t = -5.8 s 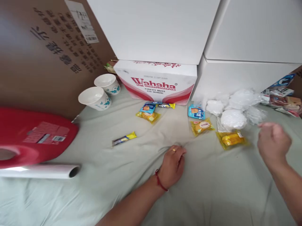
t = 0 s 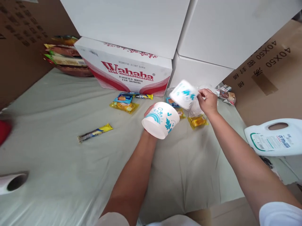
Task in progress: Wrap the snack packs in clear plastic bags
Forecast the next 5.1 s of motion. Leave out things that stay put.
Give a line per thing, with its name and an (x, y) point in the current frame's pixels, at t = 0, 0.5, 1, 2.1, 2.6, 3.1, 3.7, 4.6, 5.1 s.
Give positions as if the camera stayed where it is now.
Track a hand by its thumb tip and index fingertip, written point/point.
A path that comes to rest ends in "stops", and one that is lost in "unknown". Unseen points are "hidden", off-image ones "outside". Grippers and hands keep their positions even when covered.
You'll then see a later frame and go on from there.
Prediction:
white paper bowl with teal print: (184, 94) (167, 99) (164, 98) (225, 137) (237, 82) hidden hidden hidden hidden
white paper bowl with teal print: (160, 121) (171, 129) (152, 132) (150, 134) (154, 123) (171, 114) (197, 77) (182, 115) (210, 140)
left hand: (156, 102)/(164, 107) (174, 113)/(177, 114) (157, 105)/(158, 113) (158, 108)/(156, 116) (156, 104)/(155, 111) (158, 104)/(160, 108) (156, 102)/(157, 104) (178, 112)/(177, 108) (188, 126)/(187, 131)
right hand: (197, 92)/(196, 95) (181, 89)/(180, 92) (165, 100)/(166, 104) (233, 135)/(233, 136) (223, 96)/(220, 98) (163, 130)/(185, 106) (188, 83)/(201, 65) (197, 102)/(185, 105) (219, 154)/(215, 156)

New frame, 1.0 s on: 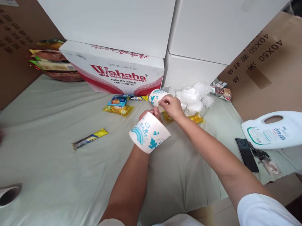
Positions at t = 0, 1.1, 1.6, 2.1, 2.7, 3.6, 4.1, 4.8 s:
white paper bowl with teal print: (159, 99) (222, 135) (231, 79) hidden hidden hidden hidden hidden
white paper bowl with teal print: (150, 133) (148, 136) (151, 124) (168, 114) (192, 76) (180, 115) (208, 138) (226, 72)
left hand: (152, 106)/(154, 114) (153, 109)/(152, 118) (152, 105)/(151, 113) (154, 105)/(156, 109) (151, 103)/(153, 105) (174, 112)/(174, 109) (185, 126)/(184, 131) (159, 109)/(159, 112)
right hand: (161, 101)/(162, 105) (230, 132)/(231, 134) (219, 94)/(216, 96) (160, 131)/(180, 106) (183, 82)/(195, 64) (192, 102)/(182, 104) (216, 153)/(213, 155) (200, 95)/(199, 97)

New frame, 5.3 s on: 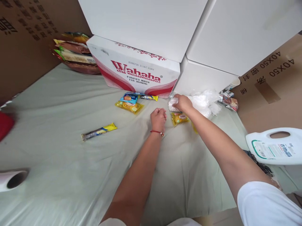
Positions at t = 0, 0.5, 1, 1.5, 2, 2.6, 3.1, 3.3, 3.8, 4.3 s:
translucent pink plastic basin: (81, 66) (81, 66) (81, 66) (81, 66) (81, 66) (81, 66) (81, 66) (80, 65) (63, 90) (135, 110)
bunch of assorted snack packs: (73, 50) (73, 50) (73, 50) (73, 50) (73, 50) (73, 50) (73, 50) (73, 49) (59, 79) (129, 94)
yellow snack pack with oval label: (179, 118) (179, 118) (174, 121) (176, 126) (159, 118) (149, 120) stops
yellow cake snack pack: (194, 127) (194, 127) (194, 127) (197, 127) (169, 122) (164, 119) stops
blue biscuit packs: (181, 104) (181, 104) (180, 103) (177, 112) (172, 110) (166, 107) stops
crumpled white plastic wad: (174, 104) (199, 94) (199, 93) (199, 93) (199, 93) (199, 93) hidden hidden hidden hidden
left hand: (164, 110)/(165, 112) (163, 111)/(163, 112) (150, 106)/(152, 107) (168, 105)/(170, 106) (160, 126)/(162, 118) (82, 132)/(84, 129) (80, 90)/(80, 85) (97, 78)/(93, 68) (77, 105)/(76, 107) (104, 140)/(95, 137)
right hand: (173, 106)/(174, 98) (202, 91)/(210, 83) (166, 109)/(175, 102) (199, 112)/(199, 109) (174, 120)/(179, 115) (188, 118)/(186, 117) (193, 135)/(191, 133) stops

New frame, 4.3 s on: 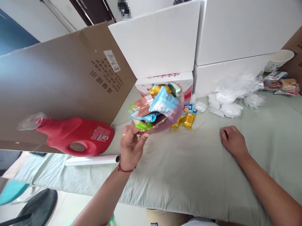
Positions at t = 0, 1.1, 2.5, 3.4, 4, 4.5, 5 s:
translucent pink plastic basin: (159, 114) (230, 123) (293, 96) (290, 96) (278, 90) (274, 84) (274, 84)
bunch of assorted snack packs: (156, 105) (172, 110) stops
left hand: (147, 133)/(143, 132) (197, 132)/(201, 131) (208, 140)/(210, 140) (206, 139)/(207, 140) stops
right hand: (222, 132)/(220, 132) (245, 165)/(236, 149) (275, 102)/(280, 96) (271, 96)/(282, 89) (270, 101)/(273, 103) (263, 94)/(269, 96) (269, 97)/(273, 97)

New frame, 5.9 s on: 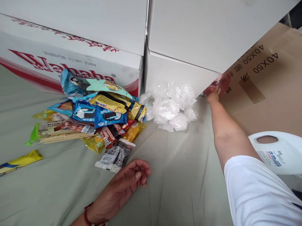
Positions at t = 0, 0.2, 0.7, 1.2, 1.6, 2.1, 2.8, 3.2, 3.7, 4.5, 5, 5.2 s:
clear plastic bag: (191, 115) (191, 115) (191, 115) (167, 114) (159, 165) (128, 182) (137, 174) (134, 181) (128, 189) (132, 181) (132, 194) (135, 206)
left hand: (141, 173)/(148, 169) (142, 174)/(148, 169) (126, 214)/(118, 208) (129, 196)/(131, 188) outside/(140, 208) outside/(108, 217) outside/(107, 214) outside/(95, 214) outside/(107, 215) (92, 220)/(96, 215) outside outside
right hand: (208, 93)/(216, 88) (206, 99)/(217, 89) (194, 110)/(193, 115) (156, 128)/(161, 125) (146, 199)/(152, 188) outside/(119, 215) (136, 214)/(145, 198) outside/(149, 207) outside/(116, 219) outside/(147, 222) outside/(161, 210) outside/(168, 217)

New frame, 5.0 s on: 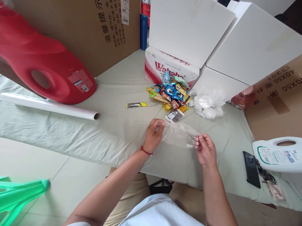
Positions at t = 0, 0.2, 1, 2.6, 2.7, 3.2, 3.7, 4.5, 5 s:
clear plastic bag: (179, 135) (183, 138) (176, 133) (176, 139) (175, 140) (186, 148) (185, 145) (178, 140) (179, 136)
left hand: (166, 123)/(167, 125) (164, 123)/(164, 125) (158, 123)/(152, 125) (151, 121)/(148, 120) (149, 124)/(144, 118) (164, 150)/(172, 153) (173, 143)/(179, 138) (173, 138)/(173, 129) (167, 137)/(167, 127)
right hand: (199, 136)/(200, 138) (205, 138)/(204, 140) (197, 143)/(193, 144) (183, 162)/(177, 161) (181, 164)/(174, 162) (173, 168)/(172, 164) unknown

